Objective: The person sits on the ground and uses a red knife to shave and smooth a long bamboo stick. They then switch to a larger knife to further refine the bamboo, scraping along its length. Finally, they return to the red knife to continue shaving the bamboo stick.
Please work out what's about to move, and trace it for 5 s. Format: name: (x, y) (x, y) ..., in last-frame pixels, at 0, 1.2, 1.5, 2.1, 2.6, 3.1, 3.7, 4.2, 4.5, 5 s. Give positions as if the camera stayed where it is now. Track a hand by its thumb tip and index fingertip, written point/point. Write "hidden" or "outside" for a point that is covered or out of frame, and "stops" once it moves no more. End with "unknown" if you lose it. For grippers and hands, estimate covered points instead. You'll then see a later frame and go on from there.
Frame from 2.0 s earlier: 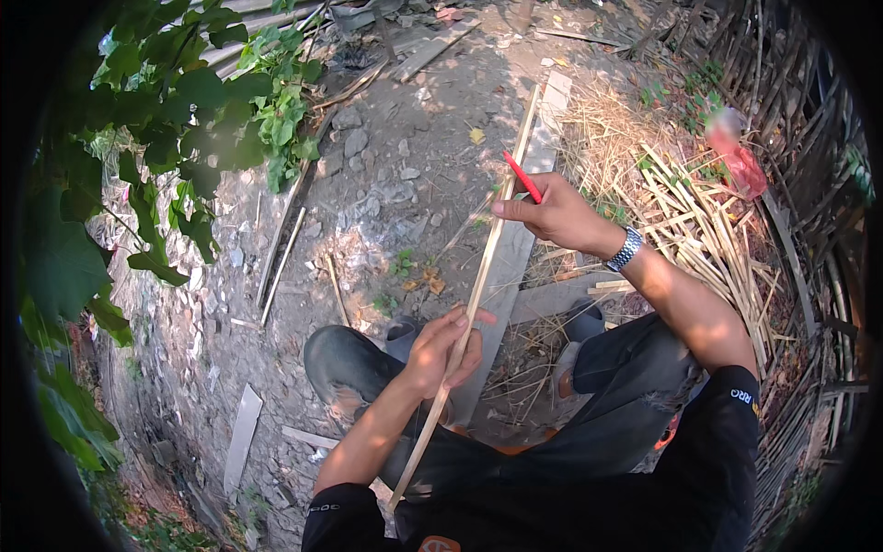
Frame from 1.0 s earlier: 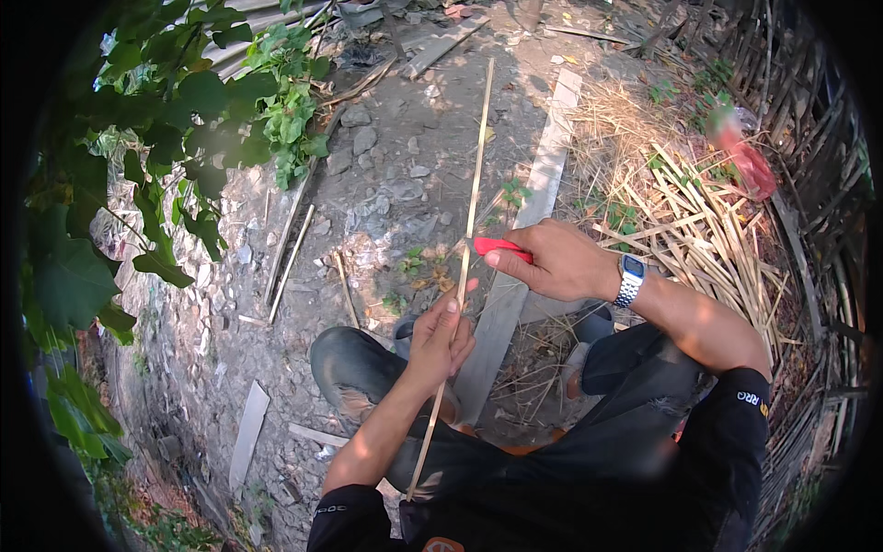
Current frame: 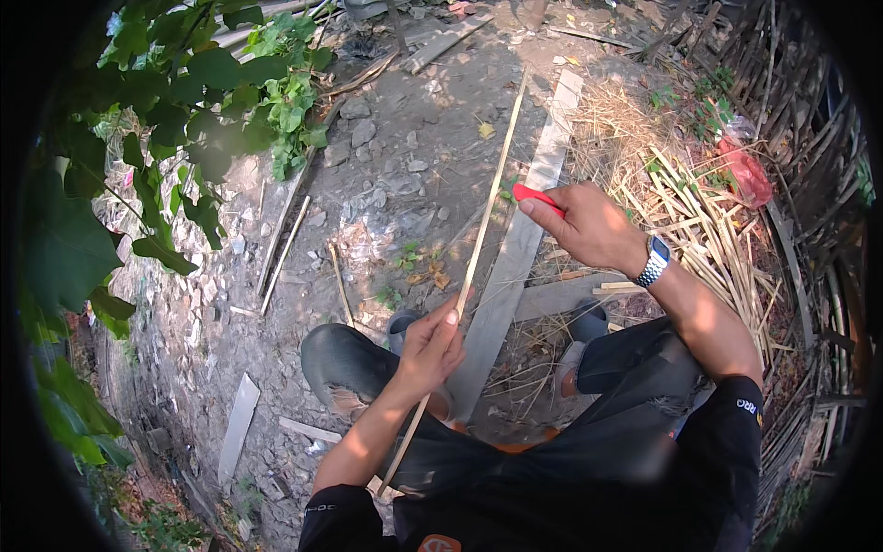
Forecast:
long bamboo stick: (466, 287) (386, 291) (310, 368) (232, 423) (491, 408) (478, 383) (449, 398) (433, 417) (425, 434) (436, 421)
red utility knife: (538, 200) (539, 406) (603, 316) (472, 429) (557, 354) (526, 335) (461, 419) (448, 423) (447, 430) (460, 420)
left hand: (451, 315)/(469, 290) (393, 319)/(405, 284) (338, 419)/(349, 390) (316, 422)/(305, 392) (465, 441)/(468, 404) (447, 460)/(451, 432) (434, 439)/(432, 421) (418, 460)/(418, 438) (407, 488)/(406, 466) (416, 467)/(418, 446)
right hand: (524, 214)/(559, 234) (571, 374)/(548, 408) (631, 285)/(611, 313) (461, 438)/(438, 438) (542, 345)/(522, 359) (506, 345)/(504, 343) (455, 425)/(473, 427) (444, 430)/(465, 424) (441, 437)/(464, 431) (450, 430)/(471, 434)

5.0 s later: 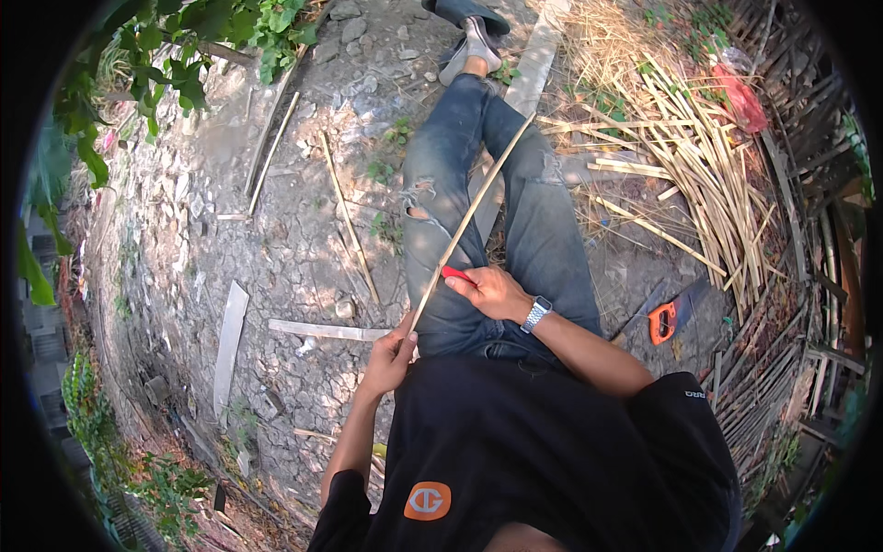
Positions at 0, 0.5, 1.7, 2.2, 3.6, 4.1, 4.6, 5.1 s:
long bamboo stick: (433, 282) (428, 289) (419, 306) (417, 261) (529, 197) (543, 203) (532, 193) (542, 205)
red utility knife: (459, 276) (452, 284) (462, 264) (658, 102) (566, 152) (568, 177) (555, 168) (575, 171)
left hand: (413, 337)/(415, 315) (418, 336)/(415, 312) (396, 372)/(396, 350) (389, 354)/(391, 330) (451, 102)/(436, 96) (451, 92)/(442, 89) (435, 71)/(423, 71) (375, 178)/(388, 191)
right hand: (449, 285)/(471, 296) (445, 289)/(469, 292) (457, 262)/(480, 277) (641, 96)/(638, 128) (540, 146)/(537, 160) (545, 171)/(544, 182) (531, 163)/(530, 175) (547, 165)/(545, 176)

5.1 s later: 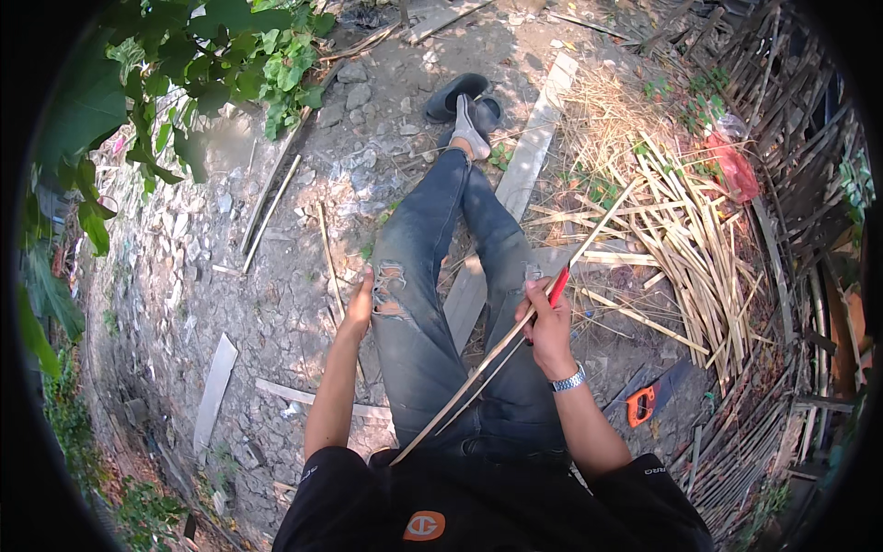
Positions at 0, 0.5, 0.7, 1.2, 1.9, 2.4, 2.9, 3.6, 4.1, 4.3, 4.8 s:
long bamboo stick: (523, 322) (525, 333) (496, 328) (435, 342) (458, 315) (443, 320) (432, 338) (422, 371) (450, 328) (461, 333) (428, 364)
red utility knife: (557, 288) (579, 290) (564, 262) (440, 374) (499, 289) (443, 376) (434, 386) (447, 367) (469, 332) (482, 327) (430, 399)
left hand: (367, 268)/(379, 277) (438, 376)/(452, 354) (453, 398)/(459, 369) (420, 376)/(423, 362) (407, 406)/(414, 401) (416, 392)/(427, 382) (417, 384)/(426, 381) (388, 456)/(396, 449) (395, 444)/(405, 449) (410, 422)/(415, 424) (413, 398)/(416, 392)
right hand: (531, 282)/(528, 292) (552, 278)/(546, 288) (539, 256)/(531, 263) (435, 378)/(455, 382) (461, 295)/(466, 305) (436, 382)/(453, 384) (429, 393)/(454, 396) (436, 370)/(459, 380) (441, 341)/(442, 340) (449, 337)/(453, 337) (422, 406)/(453, 410)

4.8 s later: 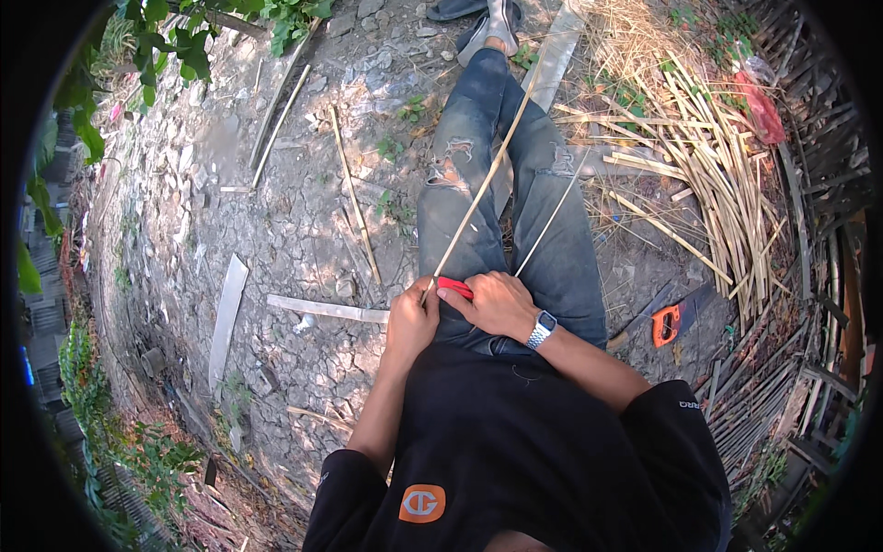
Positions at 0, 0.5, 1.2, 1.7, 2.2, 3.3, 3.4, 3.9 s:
long bamboo stick: (451, 248) (445, 249) (432, 270) (453, 251) (451, 250) (448, 243) (453, 249) (466, 263)
red utility knife: (454, 287) (445, 287) (452, 275) (458, 274) (461, 264) (489, 249) (474, 249) (482, 239)
left hand: (434, 288)/(438, 282) (411, 318)/(415, 303) (368, 378)/(368, 357) (416, 308)/(418, 288) (414, 314)/(419, 304) (405, 317)/(409, 309) (410, 315)/(410, 305) (413, 322)/(416, 308)
right hand: (445, 294)/(479, 302) (433, 302)/(467, 304) (440, 283)/(475, 291) (447, 280)/(481, 291) (451, 267)/(477, 293) (464, 257)/(484, 265) (457, 259)/(469, 242) (460, 259)/(474, 258)

